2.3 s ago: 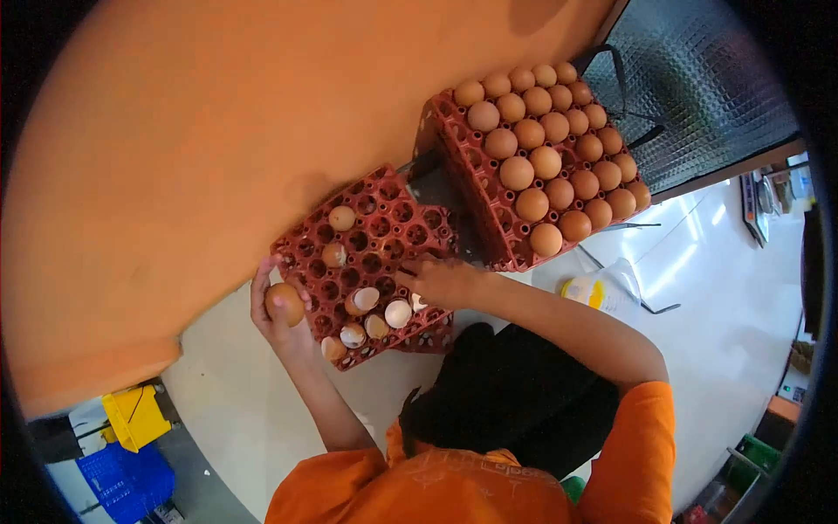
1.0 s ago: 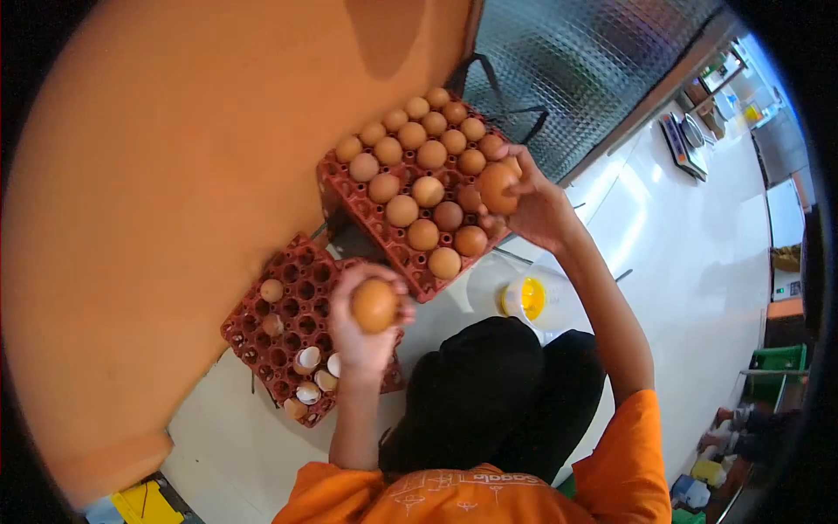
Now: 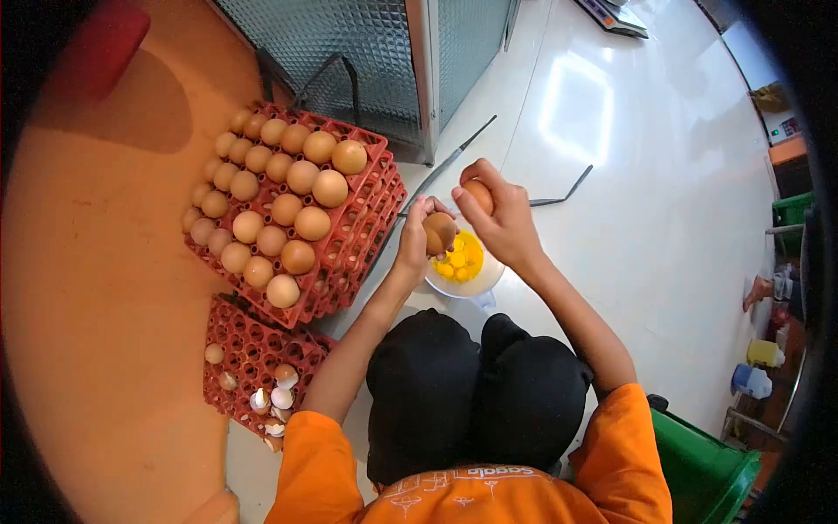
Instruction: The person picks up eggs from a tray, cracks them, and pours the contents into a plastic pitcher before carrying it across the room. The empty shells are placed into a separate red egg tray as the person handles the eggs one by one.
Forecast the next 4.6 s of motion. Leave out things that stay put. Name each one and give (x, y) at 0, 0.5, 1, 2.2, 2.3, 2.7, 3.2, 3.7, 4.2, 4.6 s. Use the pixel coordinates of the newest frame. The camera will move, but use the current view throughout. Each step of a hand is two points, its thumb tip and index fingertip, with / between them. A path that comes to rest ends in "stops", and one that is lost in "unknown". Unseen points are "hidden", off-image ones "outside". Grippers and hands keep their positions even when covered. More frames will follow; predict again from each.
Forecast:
brown egg: (439, 232) (428, 236) (431, 233) (439, 239) (439, 238) (437, 238) (432, 247) (427, 256) (422, 265) (288, 327)
brown egg: (477, 198) (474, 211) (466, 230) (465, 228) (465, 227) (463, 230) (466, 240) (460, 245) (466, 238) (317, 300)
left hand: (420, 195)/(448, 215) (435, 208)/(450, 200) (467, 239)/(463, 215) (463, 246)/(457, 214) (462, 244)/(457, 214) (458, 247)/(455, 215) (444, 257)/(455, 230) (435, 260)/(454, 242) (438, 268)/(435, 237) (312, 334)/(295, 283)
right hand: (456, 191)/(468, 188) (485, 190)/(464, 204) (476, 224)/(475, 226) (467, 249)/(478, 216) (467, 249)/(479, 216) (477, 247)/(472, 212) (488, 256)/(471, 231) (491, 258)/(477, 249) (489, 253)/(492, 216) (318, 340)/(282, 293)

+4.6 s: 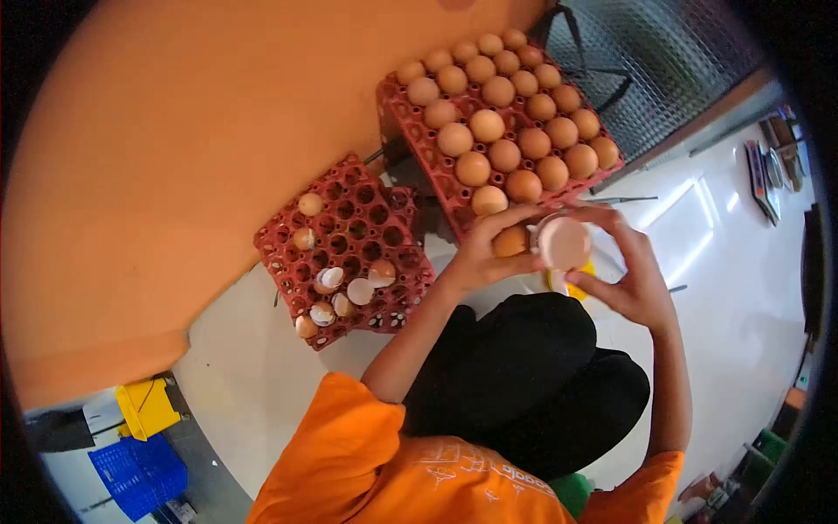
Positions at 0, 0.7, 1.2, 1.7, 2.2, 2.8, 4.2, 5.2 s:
brown egg: (511, 242) (297, 269) (295, 259) (299, 261) (320, 252) (568, 213) (627, 247) (615, 266)
brown egg: (563, 242) (360, 245) (367, 251) stops
brown egg: (452, 80) (452, 80) (452, 80) (457, 84) (506, 80) (612, 214) (631, 252) (616, 272)
left hand: (545, 267)/(544, 212) (307, 253)/(303, 243) (295, 239)/(300, 236) (301, 243)/(304, 238) (305, 227)/(325, 229) (557, 170)/(571, 183) (648, 274)/(647, 250) (627, 286)/(632, 263)
right hand: (571, 279)/(576, 219) (373, 252)/(351, 226) (435, 70)/(426, 62) (455, 85)/(443, 58) (512, 53)/(502, 49) (610, 195)/(620, 172) (672, 267)/(653, 262) (630, 292)/(640, 276)

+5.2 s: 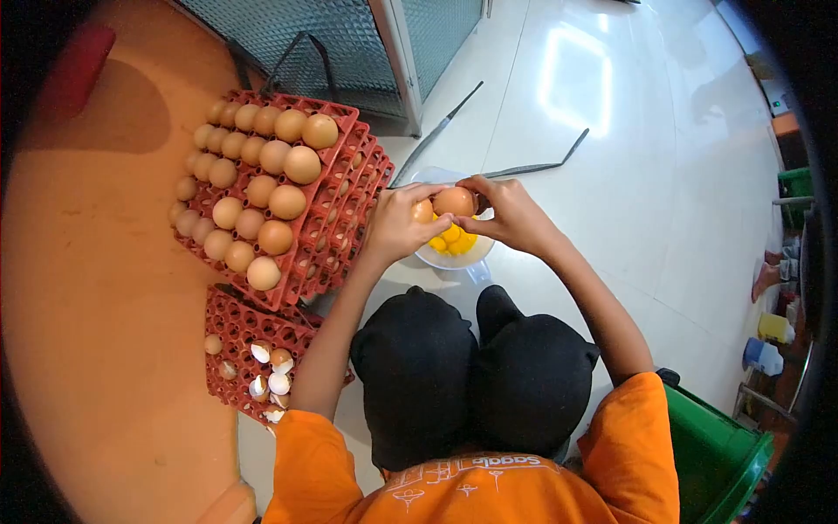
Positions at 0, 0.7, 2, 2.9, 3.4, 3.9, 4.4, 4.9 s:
brown egg: (422, 211) (422, 206) (404, 214) (339, 253) (223, 396) (232, 395) (207, 434) (207, 439)
brown egg: (453, 203) (450, 195) (439, 193) (387, 222) (243, 366) (256, 372) stops
left hand: (451, 219)/(443, 188) (450, 210)/(442, 181) (434, 213)/(431, 178) (369, 254)/(357, 224) (228, 381)/(225, 371) (237, 382)/(226, 375) (194, 420)/(197, 410) (190, 430)/(194, 418)
right hand: (458, 222)/(462, 193) (457, 209)/(459, 177) (460, 212)/(441, 170) (371, 245)/(368, 216) (219, 385)/(208, 348) (242, 365)/(228, 354) (265, 396)/(252, 399) (266, 426)/(255, 427)

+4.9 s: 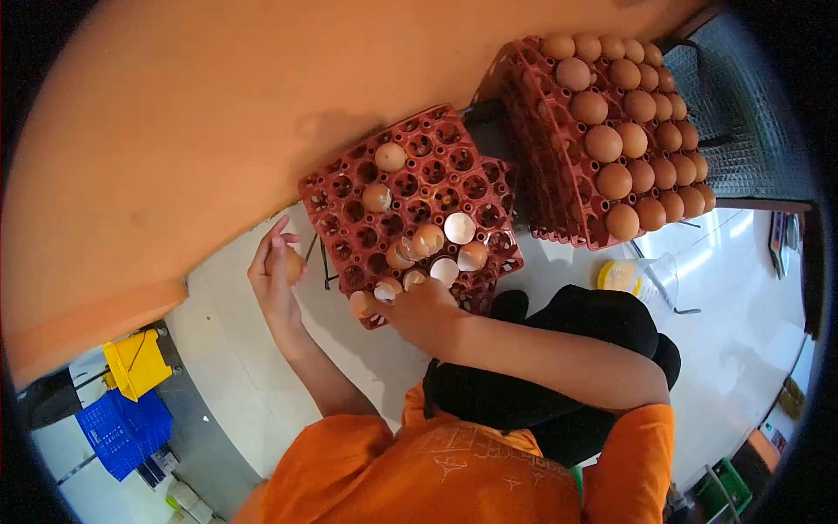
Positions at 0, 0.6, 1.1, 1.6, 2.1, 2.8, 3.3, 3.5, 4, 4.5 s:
brown egg: (287, 266) (292, 266) (314, 258) (374, 243) (474, 247) (690, 295) (676, 297) (677, 299) (678, 284) (670, 283)
brown egg: (625, 75) (625, 75) (625, 75) (616, 74) (622, 68) (704, 301) (696, 301) (687, 301) (675, 291) (670, 289)
left hand: (276, 235)/(287, 219) (278, 238)/(290, 221) (290, 237)/(310, 211) (360, 225)/(372, 198) (449, 215)/(484, 194) (706, 273)/(700, 287) (688, 282)/(685, 290) (691, 292)/(689, 290) (684, 306)/(687, 287) (677, 300)/(681, 282)
right hand: (408, 315)/(373, 298) (445, 291)/(414, 243) (491, 271)/(484, 236) (646, 85)/(655, 79) (637, 74)/(659, 59) (723, 309)/(728, 303) (716, 306)/(710, 303) (716, 304)/(702, 301) (700, 310)/(687, 299) (682, 308)/(687, 300)

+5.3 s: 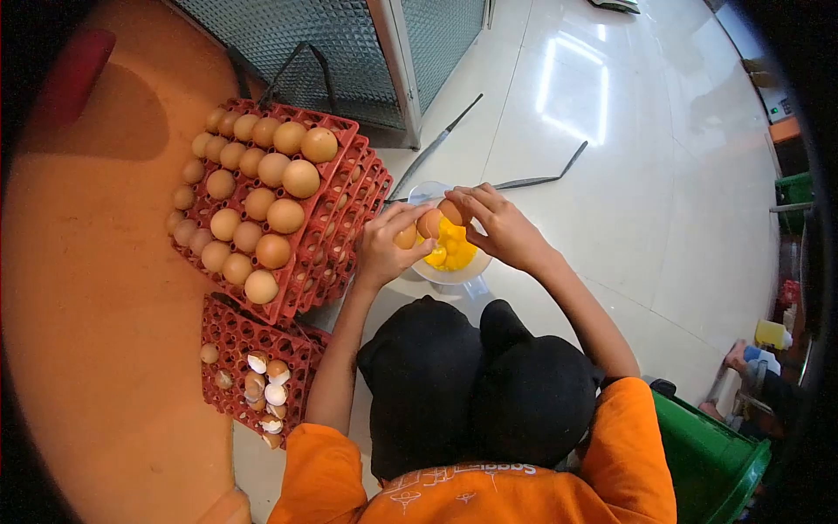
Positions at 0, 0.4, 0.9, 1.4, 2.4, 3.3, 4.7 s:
brown egg: (406, 236) (368, 256) (313, 288) (254, 323) (218, 394) (209, 377) (398, 220)
brown egg: (443, 217) (441, 227) (449, 224) (314, 273) (261, 346) stops
brown egg: (220, 185) (220, 185) (220, 185) (220, 185) (220, 185) (203, 172) (442, 210)
left hand: (429, 241)/(430, 206) (419, 253)/(424, 219) (422, 260)/(420, 228) (293, 329)/(249, 284) (223, 385)/(210, 373) (194, 372)/(214, 345) (430, 225)/(432, 190)
right hand: (470, 229)/(453, 196) (476, 230)/(457, 203) (481, 231)/(457, 204) (292, 306)/(273, 273) (214, 349)/(203, 340) (184, 157)/(187, 157) (448, 179)/(431, 209)

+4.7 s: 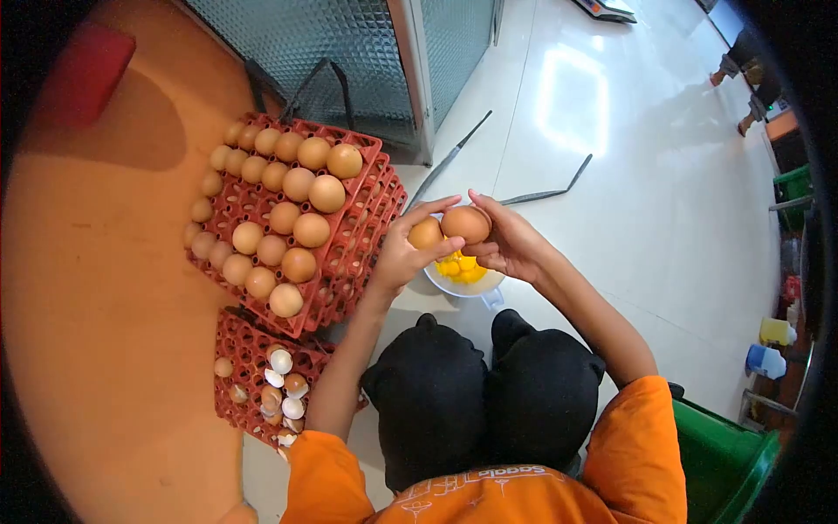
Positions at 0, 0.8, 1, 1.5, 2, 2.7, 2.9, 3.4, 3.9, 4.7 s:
brown egg: (424, 234) (428, 246) (431, 248) (436, 247) (435, 246) (431, 239) (433, 242) (426, 236) (418, 228) (362, 281)
brown egg: (465, 224) (466, 242) (465, 241) (462, 235) (458, 236) (456, 235) (455, 237) (461, 229) (460, 229) (424, 240)
left hand: (456, 239)/(455, 206) (463, 253)/(459, 228) (462, 255)/(458, 232) (455, 248)/(452, 220) (459, 250)/(449, 229) (455, 243)/(446, 231) (455, 247)/(445, 232) (444, 242)/(450, 217) (438, 245)/(451, 212) (375, 265)/(382, 235)
right hand: (472, 195)/(456, 224) (465, 254)/(469, 232) (468, 256)/(472, 224) (468, 254)/(471, 221) (464, 251)/(466, 221) (469, 246)/(461, 220) (471, 246)/(459, 225) (477, 248)/(483, 240) (477, 250)/(488, 246) (448, 207)/(435, 227)

